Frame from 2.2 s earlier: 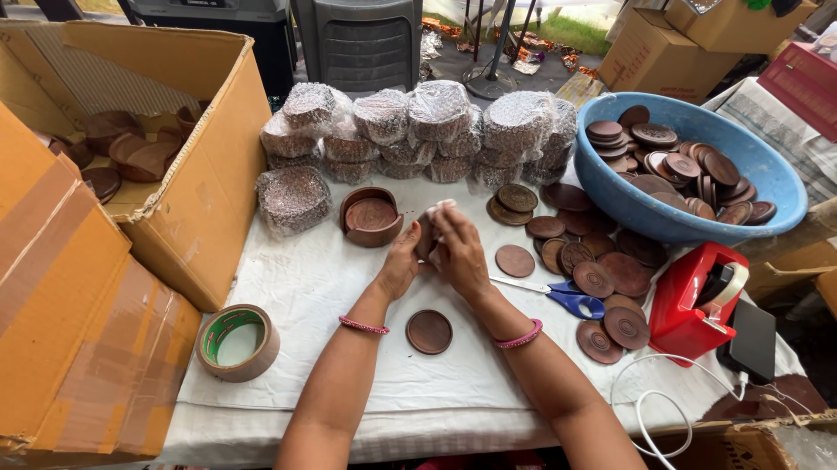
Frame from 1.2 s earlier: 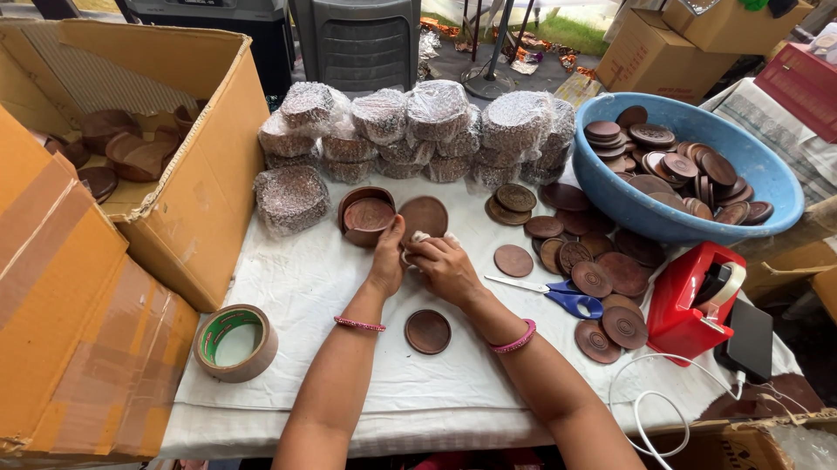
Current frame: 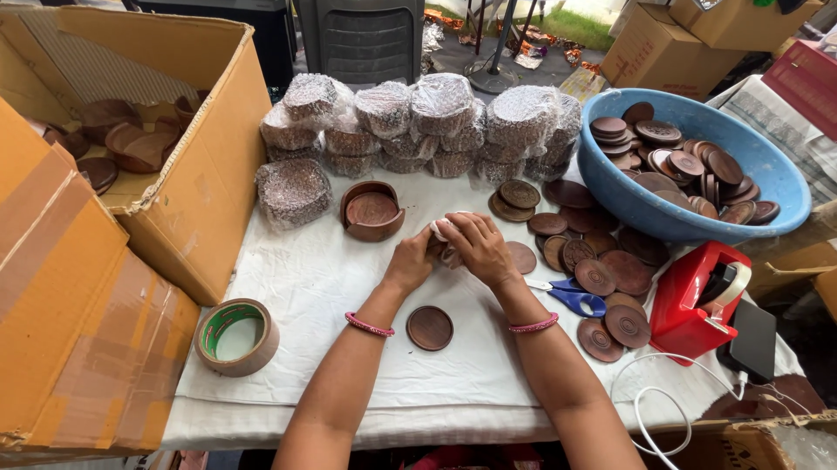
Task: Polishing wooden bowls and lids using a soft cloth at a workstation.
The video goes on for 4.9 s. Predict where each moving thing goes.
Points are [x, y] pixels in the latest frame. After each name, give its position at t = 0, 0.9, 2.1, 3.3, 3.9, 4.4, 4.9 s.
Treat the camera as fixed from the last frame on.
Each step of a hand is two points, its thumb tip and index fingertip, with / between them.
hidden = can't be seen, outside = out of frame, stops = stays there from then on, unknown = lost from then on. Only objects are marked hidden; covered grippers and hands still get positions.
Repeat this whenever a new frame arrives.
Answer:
white polishing cloth: [441, 232] [446, 240] [420, 239] [465, 222] [441, 208] [462, 195] [452, 207]
reddish-brown round wooden lid: [437, 247] [433, 231] [415, 211] [445, 222] [420, 242] [444, 241] [429, 242]
left hand: [438, 245]/[440, 227] [436, 234]/[430, 227] [390, 213]/[399, 201] [417, 218]/[428, 205] [403, 212]/[437, 212] [437, 227]/[453, 210] [411, 216]/[453, 217]
right hand: [446, 245]/[440, 217] [453, 235]/[447, 214] [429, 266]/[410, 234] [467, 217]/[471, 209] [422, 251]/[415, 219] [461, 217]/[464, 190] [423, 243]/[420, 210]

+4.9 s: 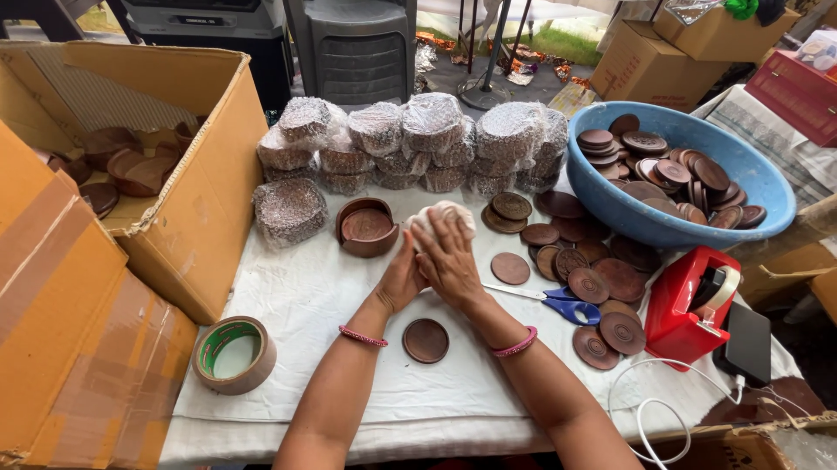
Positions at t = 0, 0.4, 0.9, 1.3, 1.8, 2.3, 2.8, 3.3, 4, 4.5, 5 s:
white polishing cloth: [443, 219] [450, 229] [435, 232] [447, 217] [461, 261] [426, 238] [454, 254] [455, 229] [434, 255] [407, 261] [411, 237]
reddish-brown round wooden lid: [422, 255] [444, 272] [413, 233] [428, 248] [440, 247] [411, 241] [437, 266] [422, 257] [424, 250] [408, 235] [418, 235]
left hand: [403, 229]/[445, 230] [439, 251]/[454, 247] [379, 225]/[424, 220] [424, 239]/[440, 224] [430, 241]/[439, 228] [382, 227]/[412, 219] [432, 244]/[453, 242] [408, 232]/[439, 225] [405, 230]/[430, 227] [374, 227]/[410, 224] [406, 233]/[418, 232]
right hand: [417, 255]/[413, 223] [451, 227]/[449, 225] [412, 266]/[401, 237] [425, 245]/[435, 213] [464, 223]/[462, 219] [414, 279]/[401, 253] [455, 225]/[449, 220] [424, 253]/[445, 210] [439, 247]/[443, 241] [415, 279]/[408, 262] [417, 276]/[409, 249]

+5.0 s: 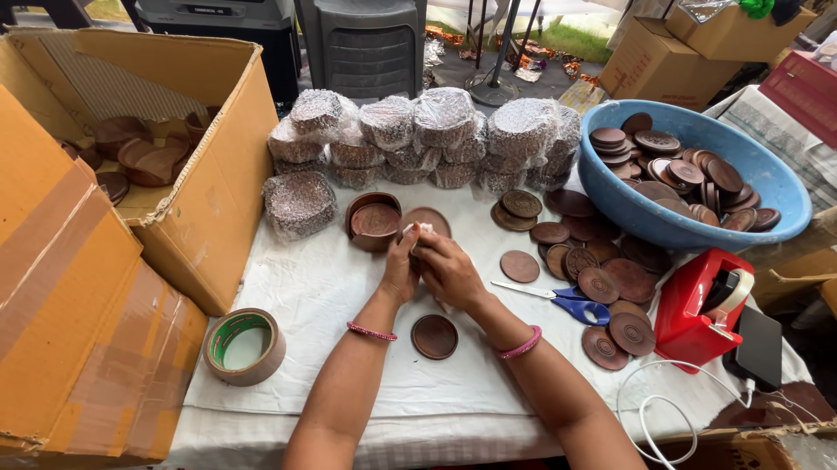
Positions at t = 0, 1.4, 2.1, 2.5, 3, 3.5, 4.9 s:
white polishing cloth: [418, 231] [423, 236] [430, 240] [440, 241] [449, 224] [444, 241] [448, 221]
reddish-brown round wooden lid: [425, 228] [432, 232] [431, 234] [427, 235] [432, 245] [419, 234] [425, 255]
left hand: [413, 226]/[425, 226] [401, 222]/[433, 222] [403, 224]/[439, 228] [398, 224]/[432, 222] [413, 226]/[437, 215] [389, 222]/[418, 221] [433, 260]/[437, 242]
right hand: [424, 270]/[416, 243] [421, 266]/[419, 243] [422, 275]/[418, 251] [437, 248]/[445, 236] [448, 242]/[447, 221] [432, 258]/[434, 256] [454, 252]/[430, 237]

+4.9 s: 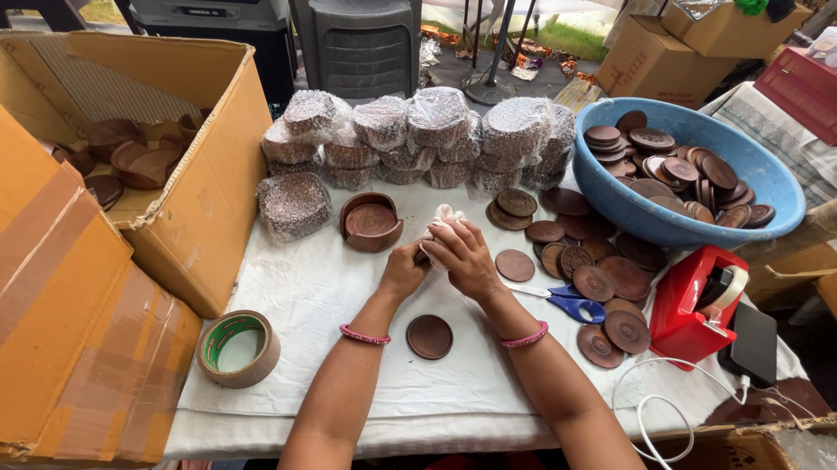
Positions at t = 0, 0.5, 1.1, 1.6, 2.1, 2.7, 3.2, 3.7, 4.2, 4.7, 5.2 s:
white polishing cloth: [446, 219] [452, 221] [452, 231] [448, 231] [455, 231] [427, 226] [445, 219] [450, 218] [429, 234] [443, 220] [453, 221]
reddish-brown round wooden lid: [422, 253] [425, 253] [433, 243] [428, 243] [426, 239] [419, 221] [425, 249] [418, 229] [417, 234] [420, 246] [423, 238]
left hand: [431, 258]/[434, 240] [437, 255]/[434, 236] [435, 250]/[429, 233] [432, 246]/[431, 233] [428, 234]/[424, 228] [391, 221]/[412, 208] [412, 229]/[434, 224] [386, 222]/[414, 215] [379, 220]/[418, 213] [405, 223]/[435, 218] [395, 224]/[428, 222]
right hand: [451, 250]/[428, 235] [446, 243]/[434, 230] [455, 240]/[450, 219] [454, 243]/[448, 217] [447, 236]/[445, 218] [416, 262]/[415, 228] [441, 244]/[435, 220] [442, 240]/[446, 222] [424, 272]/[415, 252] [417, 258]/[441, 207] [438, 247]/[439, 232]

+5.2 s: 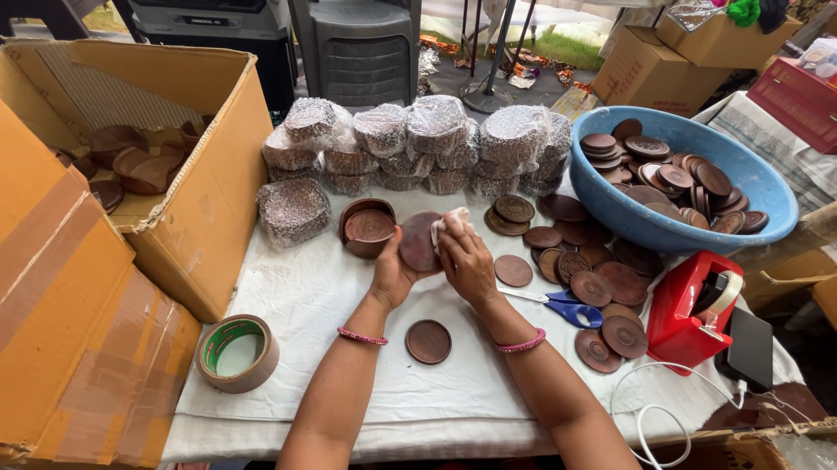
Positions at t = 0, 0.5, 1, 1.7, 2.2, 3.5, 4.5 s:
white polishing cloth: [451, 225] [463, 232] [445, 226] [442, 231] [444, 235] [514, 203] [456, 231]
reddish-brown round wooden lid: [422, 242] [437, 243] [420, 253] [369, 220] [378, 228] [442, 248] hidden
olive-brown round wooden lid: [506, 222] [506, 222] [506, 222] [506, 222] [506, 222] [509, 232] [432, 238]
dark brown round wooden lid: [514, 208] [514, 208] [514, 208] [514, 208] [514, 208] [503, 213] [471, 200]
left hand: [394, 227]/[426, 226] [408, 230]/[419, 217] [409, 235]/[430, 231] [384, 232]/[345, 207] [400, 234]/[377, 223] [443, 274]/[438, 255] [442, 248]/[437, 252]
right hand: [437, 251]/[437, 236] [458, 233]/[460, 223] [419, 257]/[424, 225] [440, 248]/[439, 228] [442, 247]/[451, 223] [515, 220]/[521, 209] [441, 250]/[453, 220]

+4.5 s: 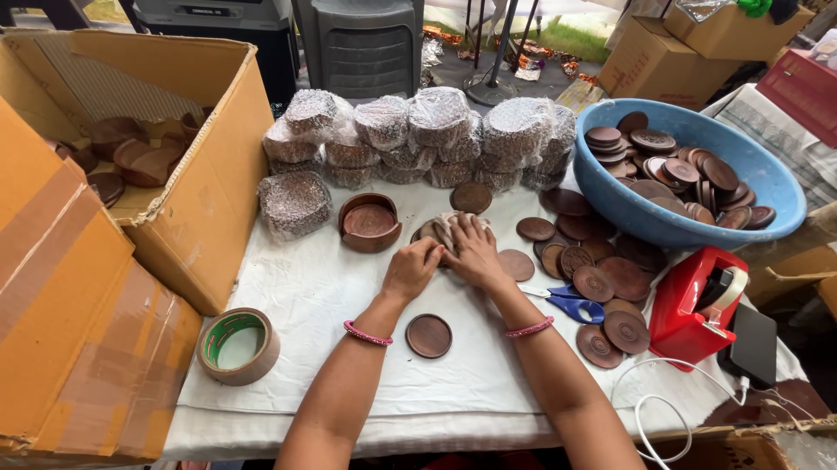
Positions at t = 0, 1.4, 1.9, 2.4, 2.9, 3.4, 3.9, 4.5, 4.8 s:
white polishing cloth: [456, 228] [433, 236] [445, 224] [451, 227] [437, 233] [444, 217] [437, 226] [431, 229] [434, 222]
olive-brown round wooden lid: [432, 236] [412, 227] [421, 247] [421, 236] [411, 243] [420, 247] [432, 260] [429, 256] [428, 254]
left hand: [442, 246]/[436, 250] [384, 222]/[414, 213] [405, 229]/[435, 226] [396, 224]/[425, 220] [396, 221]/[427, 222] [419, 235]/[425, 220] [427, 233]/[449, 232] [395, 223]/[418, 212] [411, 230]/[434, 224]
right hand: [441, 248]/[453, 218] [425, 268]/[414, 258] [430, 256]/[423, 232] [447, 248]/[442, 231] [437, 256]/[429, 246] [433, 248]/[431, 237] [436, 240]/[443, 213] [445, 252]/[436, 242] [426, 250]/[431, 220]

